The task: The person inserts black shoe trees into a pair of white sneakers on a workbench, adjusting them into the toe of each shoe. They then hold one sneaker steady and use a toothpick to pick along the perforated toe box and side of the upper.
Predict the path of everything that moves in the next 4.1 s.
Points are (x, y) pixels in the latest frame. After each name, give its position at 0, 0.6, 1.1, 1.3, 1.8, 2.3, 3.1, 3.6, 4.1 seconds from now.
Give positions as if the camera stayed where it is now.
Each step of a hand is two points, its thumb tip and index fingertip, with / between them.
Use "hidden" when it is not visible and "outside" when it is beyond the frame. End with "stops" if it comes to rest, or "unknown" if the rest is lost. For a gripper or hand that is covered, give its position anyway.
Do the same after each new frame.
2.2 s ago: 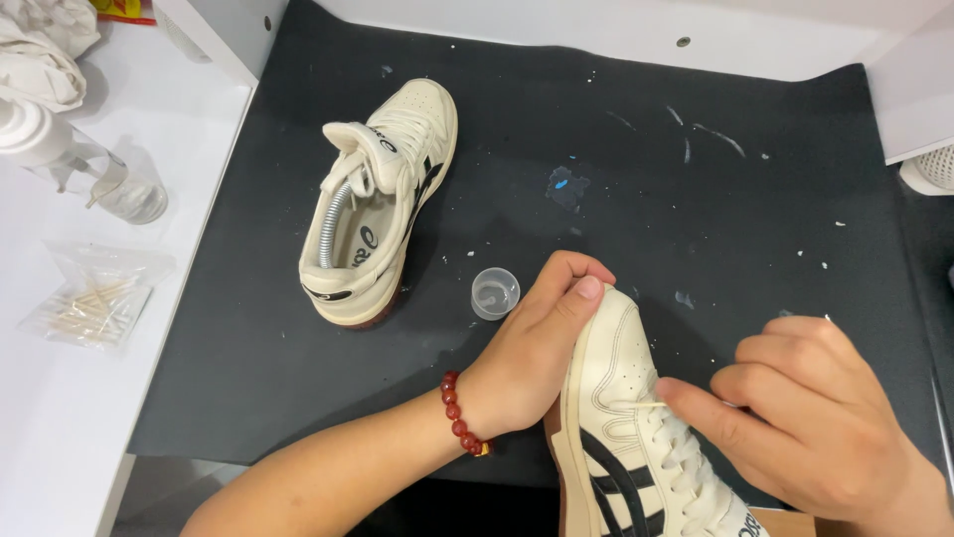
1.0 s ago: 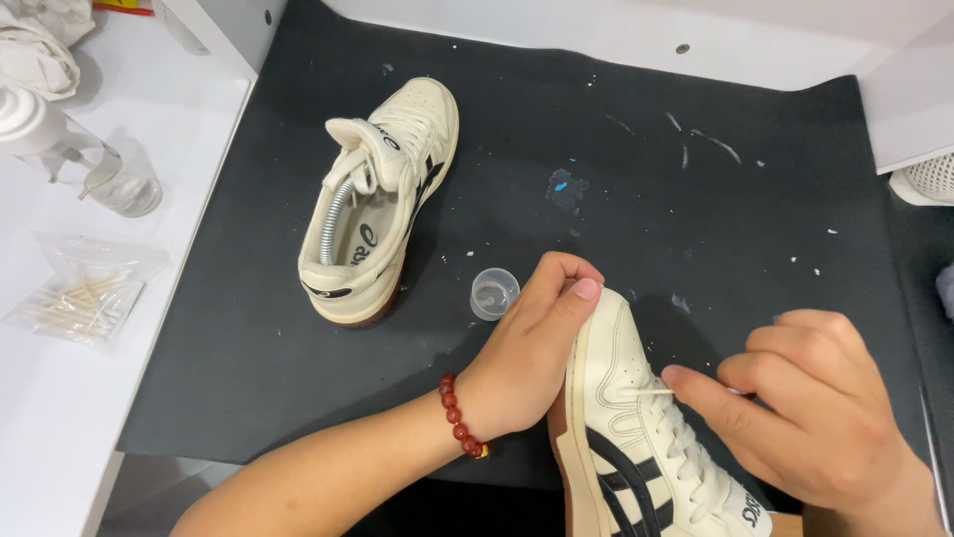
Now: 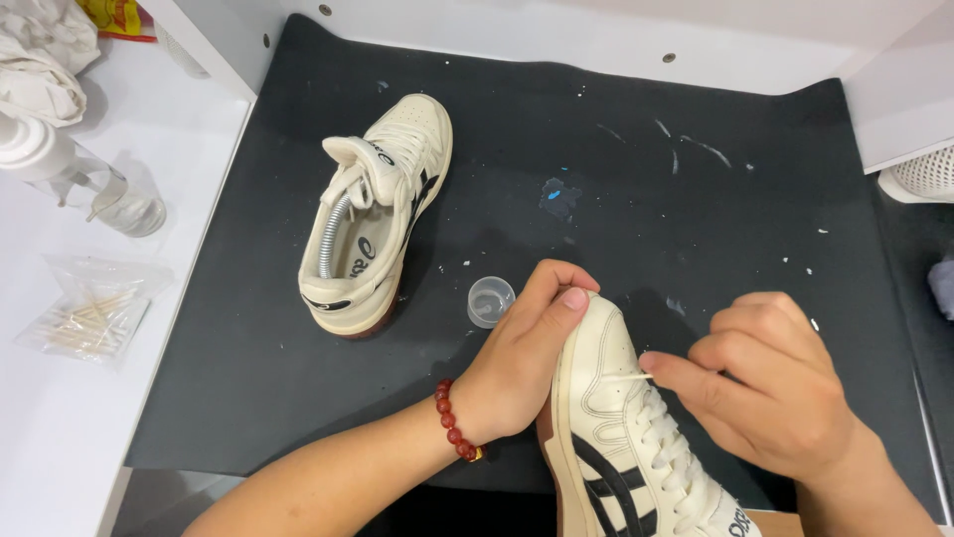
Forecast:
white sneaker with black stripes: (623, 442) (587, 450) (596, 462) (633, 471) (752, 514) (808, 467) (779, 435) (757, 419) (670, 423)
cotton swab: (644, 376) (662, 357) (678, 383) (730, 328) (830, 313) (907, 320) (800, 331) (789, 340) (729, 318)
left hand: (576, 294)/(595, 296) (578, 307)/(620, 306) (580, 304)/(629, 322) (622, 301)/(664, 325) (762, 325)/(766, 302) (833, 268)/(853, 234) (776, 240)/(812, 213) (760, 218)/(790, 194) (677, 230)/(694, 235)
right hand: (661, 374)/(660, 355) (683, 366)/(674, 336) (694, 396)/(690, 382) (726, 343)/(731, 332) (829, 315)/(835, 310) (945, 323)/outside (836, 337)/(854, 318) (803, 361)/(839, 336) (771, 333)/(770, 313)

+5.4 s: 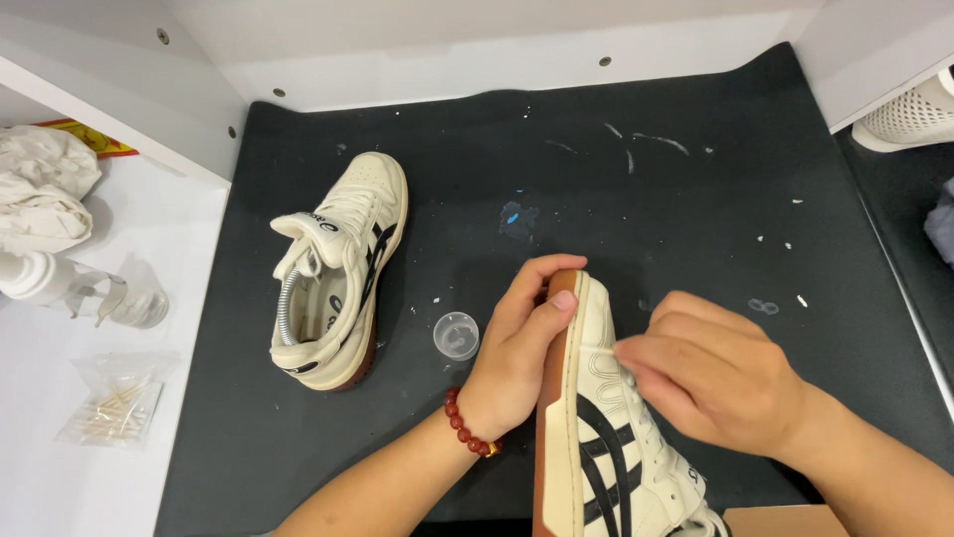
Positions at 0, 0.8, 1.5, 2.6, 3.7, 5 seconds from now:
cotton swab: (608, 351) (604, 383) (613, 385) (605, 377) (619, 409) (647, 396)
right hand: (632, 356)/(628, 337) (623, 389)/(618, 365) (628, 403)/(621, 375) (624, 388)/(624, 357) (652, 421)/(633, 393) (664, 393)/(661, 384)

